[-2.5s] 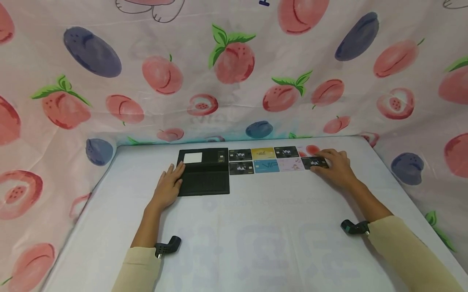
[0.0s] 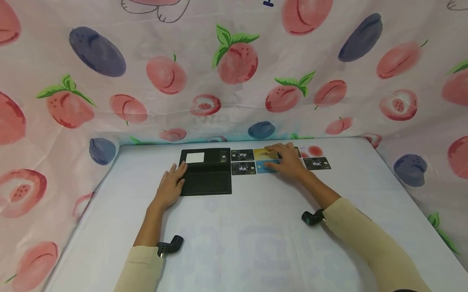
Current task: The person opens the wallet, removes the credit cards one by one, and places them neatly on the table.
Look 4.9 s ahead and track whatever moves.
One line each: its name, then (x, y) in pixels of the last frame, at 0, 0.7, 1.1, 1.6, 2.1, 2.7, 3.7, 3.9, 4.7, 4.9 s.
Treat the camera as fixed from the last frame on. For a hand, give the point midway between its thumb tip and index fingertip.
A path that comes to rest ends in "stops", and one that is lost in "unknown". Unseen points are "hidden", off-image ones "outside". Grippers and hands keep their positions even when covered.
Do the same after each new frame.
right hand: (266, 156) (253, 157) (247, 156) (240, 157) (234, 157) (228, 156) stops

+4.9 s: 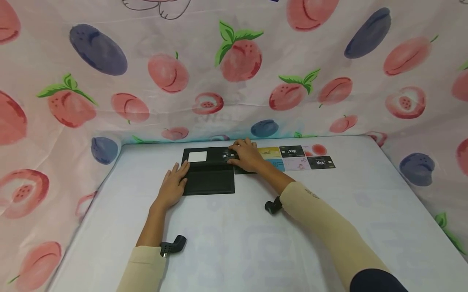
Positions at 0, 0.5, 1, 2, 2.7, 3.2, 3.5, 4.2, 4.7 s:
black VIP card: (228, 155) (228, 155) (230, 155) (237, 157) (240, 159) (243, 163) (245, 165) (249, 172) (248, 178)
right hand: (229, 155) (229, 154) (232, 154) (242, 156) (247, 158) (249, 162) (251, 165) (256, 172) (255, 178)

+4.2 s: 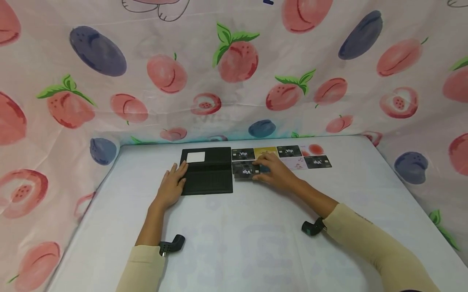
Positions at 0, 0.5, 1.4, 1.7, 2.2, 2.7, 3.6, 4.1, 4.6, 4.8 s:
black VIP card: (246, 172) (246, 178) stops
right hand: (254, 172) (253, 177) (252, 183) (252, 182) (252, 182) (251, 180) (245, 166) (239, 163) (235, 159) (234, 159)

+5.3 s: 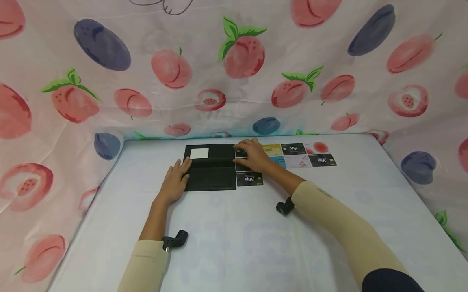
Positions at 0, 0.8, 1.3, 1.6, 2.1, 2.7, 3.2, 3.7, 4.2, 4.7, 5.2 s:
plain black chip card: hidden hidden hidden hidden hidden (228, 152) (233, 152) (238, 153) (241, 153) (247, 156) (250, 161)
right hand: (234, 153) (231, 151) (231, 151) (231, 151) (232, 151) (233, 152) (239, 152) (244, 151) (248, 152) (253, 155) (259, 160)

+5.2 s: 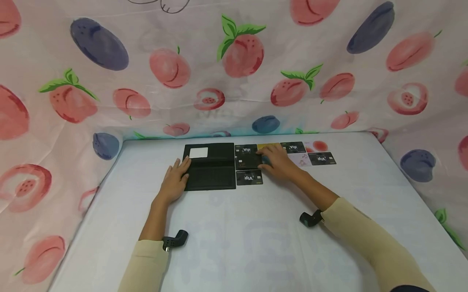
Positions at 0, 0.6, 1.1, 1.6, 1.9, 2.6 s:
plain black chip card: (249, 161) (259, 166) (267, 169) (274, 172) (275, 175) hidden
right hand: (259, 159) (268, 165) (275, 168) (282, 171) (284, 174) unknown

